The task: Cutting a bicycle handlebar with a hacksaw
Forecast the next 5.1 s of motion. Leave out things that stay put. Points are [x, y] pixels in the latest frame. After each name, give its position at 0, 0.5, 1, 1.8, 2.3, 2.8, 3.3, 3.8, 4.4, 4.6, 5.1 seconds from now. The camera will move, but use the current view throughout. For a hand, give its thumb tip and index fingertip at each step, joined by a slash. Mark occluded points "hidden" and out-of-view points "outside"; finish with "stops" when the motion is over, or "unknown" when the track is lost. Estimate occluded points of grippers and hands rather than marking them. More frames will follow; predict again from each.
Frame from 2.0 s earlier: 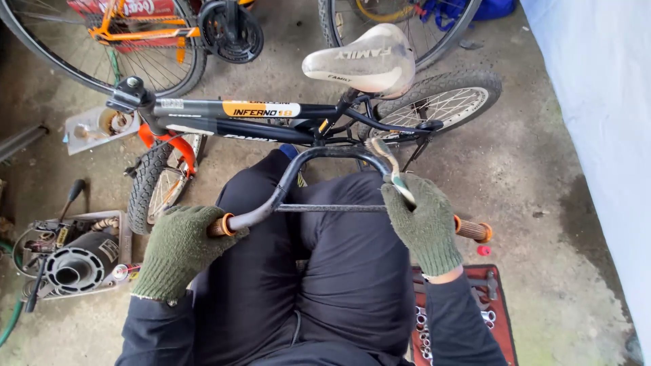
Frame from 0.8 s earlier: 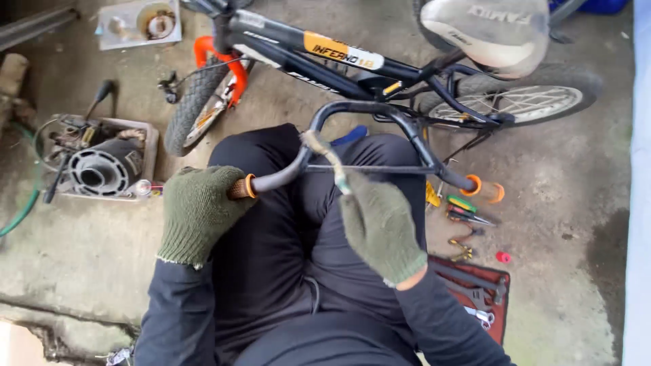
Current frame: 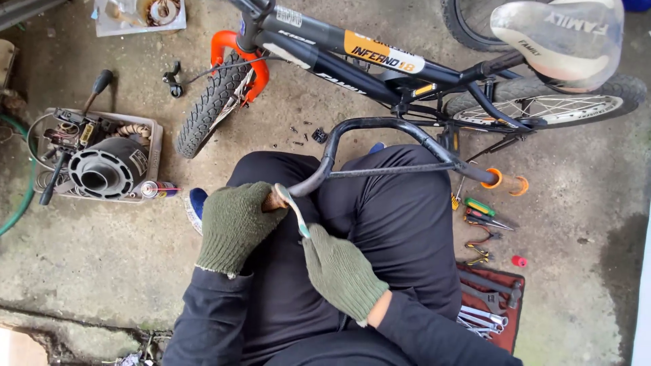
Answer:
black handlebar with orange grips: [390, 170] [386, 165] [385, 171] [391, 181] [393, 189] [389, 187] [382, 188] [375, 178] [362, 169] [338, 171] [301, 183]
white and teal toothbrush: [296, 210] [296, 210] [301, 218] [300, 217] [297, 218] [300, 224] [304, 230] [286, 229] [295, 228] [266, 241] [276, 233]
left hand: [283, 208]/[269, 199] [282, 206]/[264, 200] [285, 208]/[264, 205] [283, 214]/[269, 208] [284, 217]/[275, 205] [282, 216]/[272, 207] [278, 227]/[274, 198] [272, 238]/[245, 191] [262, 243]/[229, 193] [263, 244]/[230, 194] [263, 247]/[249, 207]
right hand: [312, 248]/[310, 236] [307, 246]/[310, 237] [311, 254]/[310, 246] [319, 241]/[303, 252] [306, 245]/[296, 259] [310, 257]/[298, 266] [315, 257]/[300, 261] [303, 264]/[311, 259] [311, 256]/[319, 255] [291, 264]/[301, 262] [293, 266]/[301, 258]

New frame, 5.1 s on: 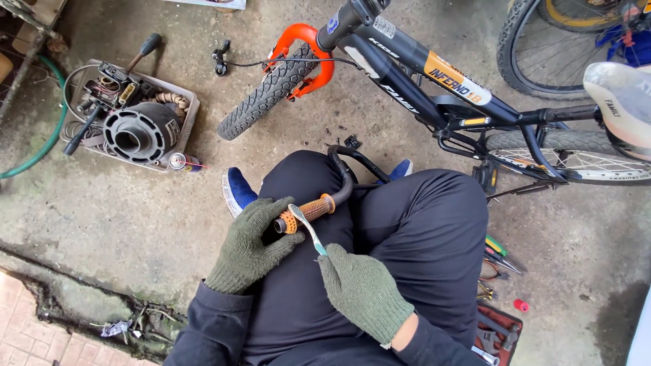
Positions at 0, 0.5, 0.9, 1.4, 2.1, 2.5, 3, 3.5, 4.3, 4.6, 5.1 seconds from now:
black handlebar with orange grips: [346, 183] [346, 184] [342, 183] [326, 177] [338, 160] [377, 231] [405, 245] [405, 245] [410, 248] [404, 245] [416, 253]
white and teal toothbrush: [309, 229] [325, 234] [374, 149] [343, 148] [300, 112] [378, 191] [309, 230] [324, 236] [359, 246] [349, 239] [357, 231]
left hand: [298, 242]/[290, 200] [306, 235]/[292, 208] [293, 222]/[282, 202] [259, 210]/[252, 197] [195, 201]/[200, 196] [274, 203]/[267, 206] [283, 193]/[274, 202] [283, 188]/[274, 200] [296, 190]/[290, 186] [323, 204]/[320, 197] [324, 205]/[325, 200]
right hand: [323, 265]/[331, 257] [339, 269]/[343, 264] [373, 179]/[380, 175] [350, 164]/[352, 168] [328, 146]/[343, 143] [385, 219]/[395, 215] [341, 266]/[330, 226] [341, 263]/[350, 260] [371, 274]/[377, 265] [375, 269]/[374, 248] [376, 257]/[378, 232]

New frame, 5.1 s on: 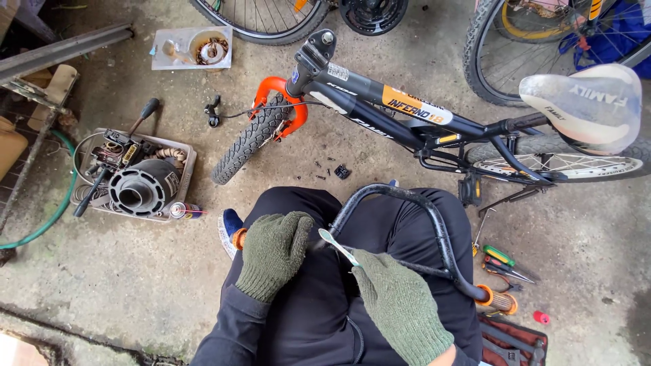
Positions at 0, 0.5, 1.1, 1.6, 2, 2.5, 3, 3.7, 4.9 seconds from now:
black handlebar with orange grips: [399, 263] [391, 252] [392, 255] [372, 250] [371, 252] [377, 257] [377, 253] [373, 255] [386, 242]
white and teal toothbrush: [340, 247] [347, 233] [316, 255] [363, 222] [360, 219] [365, 213] [368, 203] [369, 208] [392, 185]
left hand: [306, 226]/[309, 221] [305, 225]/[306, 219] [287, 217]/[304, 208] [306, 220]/[308, 210] [302, 213]/[303, 195] [323, 225]/[317, 232] [340, 226]/[321, 233] [340, 228]/[320, 239] [360, 217]/[347, 205]
right hand: [360, 270]/[360, 246] [367, 261]/[362, 227] [337, 284]/[332, 250] [360, 271]/[352, 242] [372, 255]/[365, 227] [385, 237]/[379, 211] [370, 243]/[366, 222] [367, 237]/[368, 225] [398, 216]/[401, 202]

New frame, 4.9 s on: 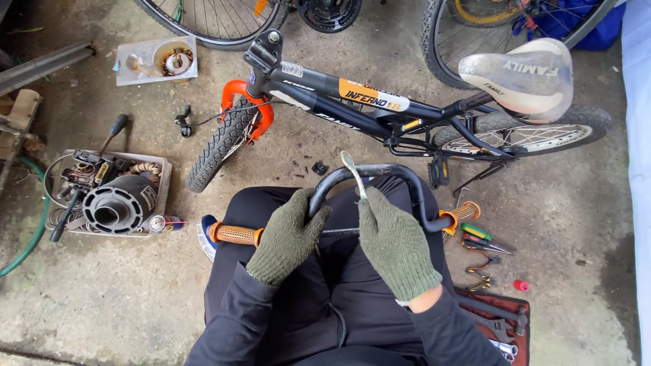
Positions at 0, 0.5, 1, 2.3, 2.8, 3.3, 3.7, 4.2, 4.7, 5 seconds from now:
black handlebar with orange grips: [356, 231] [373, 220] [366, 220] [382, 211] [370, 216] [359, 215] [376, 213] [365, 211] [361, 214] [351, 203]
white and teal toothbrush: [356, 176] [338, 205] [380, 181] [382, 186] [383, 185] [356, 188] [334, 192] [330, 200] [303, 215] [305, 230]
left hand: [329, 209]/[316, 200] [328, 216]/[324, 204] [328, 209]/[321, 204] [376, 196]/[367, 177] [340, 163]/[356, 164] [337, 167]/[344, 171] [329, 216]/[316, 190] [289, 246]/[288, 221] [284, 242]/[282, 215] [274, 238]/[266, 213]
right hand: [364, 204]/[368, 191] [354, 236]/[357, 214] [386, 214]/[388, 198] [388, 218]/[390, 214] [378, 213]/[383, 209] [355, 215]/[361, 215] [344, 216]/[349, 205] [351, 219]/[352, 204] [324, 241]/[314, 218] [320, 248]/[316, 235]

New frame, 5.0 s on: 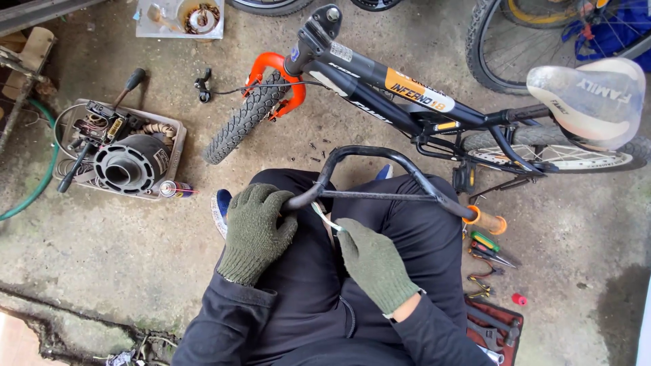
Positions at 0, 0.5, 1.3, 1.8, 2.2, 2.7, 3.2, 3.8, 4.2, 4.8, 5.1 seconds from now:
black handlebar with orange grips: [378, 196] [380, 194] [383, 194] [382, 192] [386, 190] [381, 189] [383, 185] [386, 187] [384, 186] [383, 183] [401, 198]
white and teal toothbrush: [327, 218] [318, 203] [304, 212] [326, 196] [330, 193] [301, 212] [328, 191] [332, 191] [347, 195] [375, 184] [357, 213]
left hand: [294, 221]/[289, 195] [292, 218]/[286, 176] [291, 215]/[286, 179] [292, 218]/[286, 177] [288, 214]/[288, 176] [292, 216]/[287, 174] [288, 212]/[287, 171] [289, 210]/[291, 175] [303, 204]/[295, 186] [323, 203]/[302, 199] [329, 223]/[315, 225]
right hand: [341, 238]/[337, 224] [322, 230]/[326, 219] [317, 233]/[323, 227] [331, 222]/[336, 222] [328, 220]/[334, 227] [316, 234]/[321, 227] [332, 224]/[334, 223] [338, 216]/[344, 219] [350, 229]/[354, 220] [374, 208]/[381, 209] [363, 236]/[370, 228]

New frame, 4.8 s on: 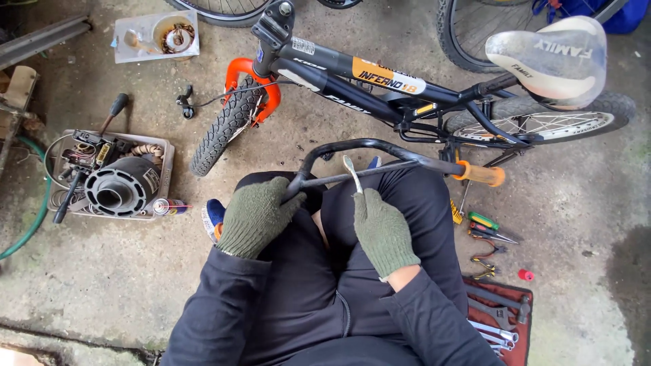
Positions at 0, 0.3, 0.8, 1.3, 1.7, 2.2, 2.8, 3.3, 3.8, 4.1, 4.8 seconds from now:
black handlebar with orange grips: [361, 174] [378, 185] [367, 172] [369, 168] [368, 169] [367, 172] [369, 170] [366, 169] [367, 174] stops
white and teal toothbrush: [355, 176] [339, 206] [376, 183] [394, 170] [433, 150] [435, 151] [389, 176] [417, 159] [407, 170] [347, 220] [408, 170]
left hand: [304, 199]/[284, 198] [309, 217]/[297, 222] [307, 213]/[300, 214] [308, 214]/[299, 214] [308, 215]/[295, 218] [303, 224]/[296, 221] [302, 224]/[293, 223] [306, 218]/[295, 218] [305, 217]/[294, 219] [301, 226]/[297, 218] [305, 220]/[297, 217]
right hand: [357, 199]/[364, 200] [347, 228]/[355, 219] [342, 234]/[350, 223] [392, 203]/[395, 200] [421, 181]/[427, 180] [422, 189]/[423, 189] [390, 209]/[384, 183] [413, 195]/[413, 196] [404, 203]/[407, 208] [368, 236]/[376, 241] [407, 197]/[408, 190]

